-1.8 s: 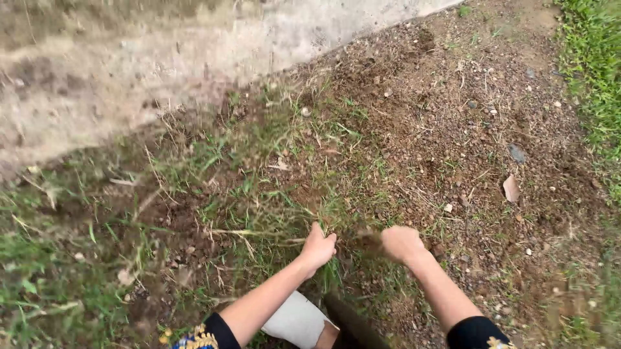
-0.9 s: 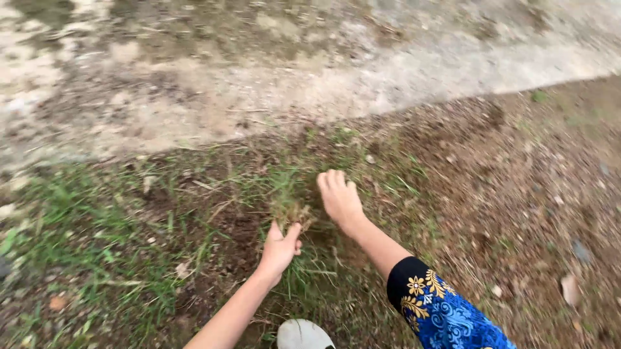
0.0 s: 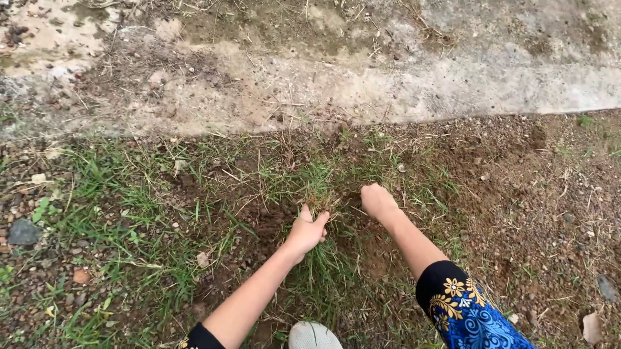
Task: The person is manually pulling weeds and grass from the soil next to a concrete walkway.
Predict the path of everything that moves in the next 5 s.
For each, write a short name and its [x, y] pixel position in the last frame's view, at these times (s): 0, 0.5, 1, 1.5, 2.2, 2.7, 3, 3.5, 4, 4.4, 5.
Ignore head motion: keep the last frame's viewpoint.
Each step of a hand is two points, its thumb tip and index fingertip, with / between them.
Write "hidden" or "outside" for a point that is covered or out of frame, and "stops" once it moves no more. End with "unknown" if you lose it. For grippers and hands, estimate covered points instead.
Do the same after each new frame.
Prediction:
bunch of pulled grass and weeds: [316, 201] [314, 203] [275, 198] [278, 196] [281, 196] [283, 202] [280, 201] [273, 209] [263, 198] [263, 206] [267, 205]
left hand: [326, 214]/[306, 210] [322, 217]/[302, 212] [289, 208]/[269, 204] [287, 209]/[268, 207] [293, 212]/[273, 208] [293, 217]/[273, 212] [291, 217]/[271, 213] [286, 223]/[264, 226] [272, 208]/[253, 206] [269, 224]/[250, 218] [271, 221]/[252, 216]
right hand: [368, 201]/[368, 203] [369, 209]/[370, 210] [301, 197]/[292, 186] [317, 190]/[321, 183] [338, 202]/[340, 207] [348, 213]/[347, 214] [348, 212]/[344, 212] [331, 203]/[324, 203] [310, 188]/[316, 173] [311, 187]/[317, 190] [324, 193]/[328, 202]

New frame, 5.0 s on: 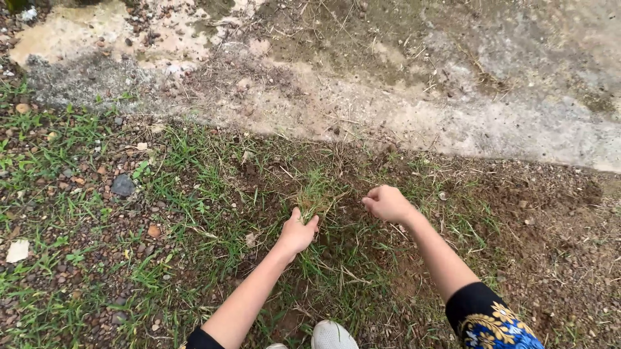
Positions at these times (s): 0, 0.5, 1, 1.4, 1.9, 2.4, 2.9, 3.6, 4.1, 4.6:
bunch of pulled grass and weeds: [311, 205] [306, 200] [287, 200] [288, 203] [299, 210] [305, 220] [308, 223] [309, 224] [310, 222] [305, 219]
left hand: [314, 219]/[295, 213] [329, 204]/[301, 210] [293, 213]/[275, 213] [294, 216]/[276, 214] [303, 224]/[286, 220] [309, 239]/[291, 229] [312, 242]/[294, 232] [310, 243]/[295, 232] [315, 237]/[295, 230] [311, 231]/[294, 225]
right hand: [365, 205]/[367, 213] [326, 236]/[313, 228] [319, 189]/[320, 179] [329, 198]/[333, 205] [339, 238]/[335, 239] [325, 245]/[338, 247] [323, 252]/[337, 264] [335, 255]/[337, 268] [378, 258]/[380, 264] [337, 255]/[339, 232]

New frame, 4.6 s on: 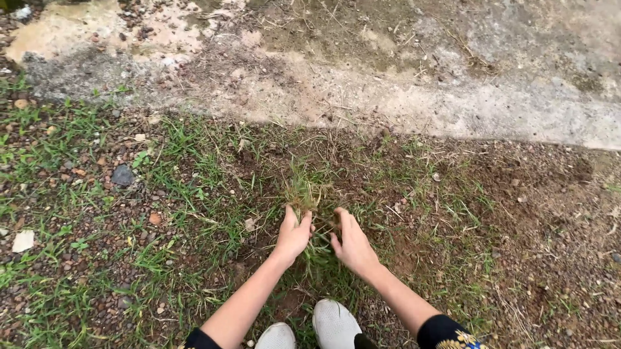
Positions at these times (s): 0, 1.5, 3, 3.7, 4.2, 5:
bunch of pulled grass and weeds: [302, 202] [303, 220] [348, 226] [346, 222] [339, 228] [215, 176]
left hand: [308, 212]/[291, 209] [308, 234]/[292, 228] [351, 238]/[334, 227] [344, 235]/[336, 226] [368, 231]/[333, 234] [223, 189]/[196, 178]
right hand: [334, 236]/[335, 214] [334, 241]/[338, 242] [368, 269]/[371, 270] [369, 275]/[369, 283] [388, 252]/[389, 265] [259, 246]/[232, 245]

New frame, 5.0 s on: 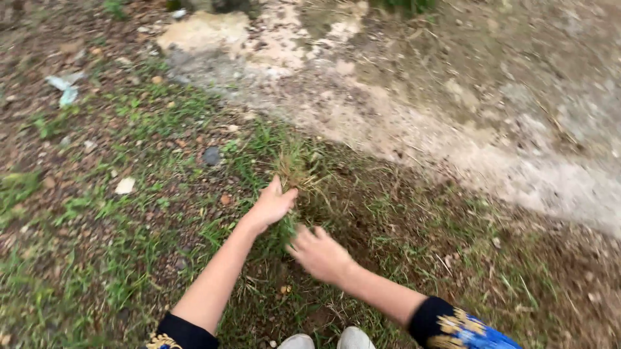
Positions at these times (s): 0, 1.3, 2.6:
bunch of pulled grass and weeds: [292, 178] [268, 205] [269, 191]
left hand: [298, 191]/[274, 176] [274, 217]/[252, 215] [273, 202]/[257, 195]
right hand: [309, 254]/[284, 245] [301, 234]/[303, 236] [303, 210]/[304, 215]

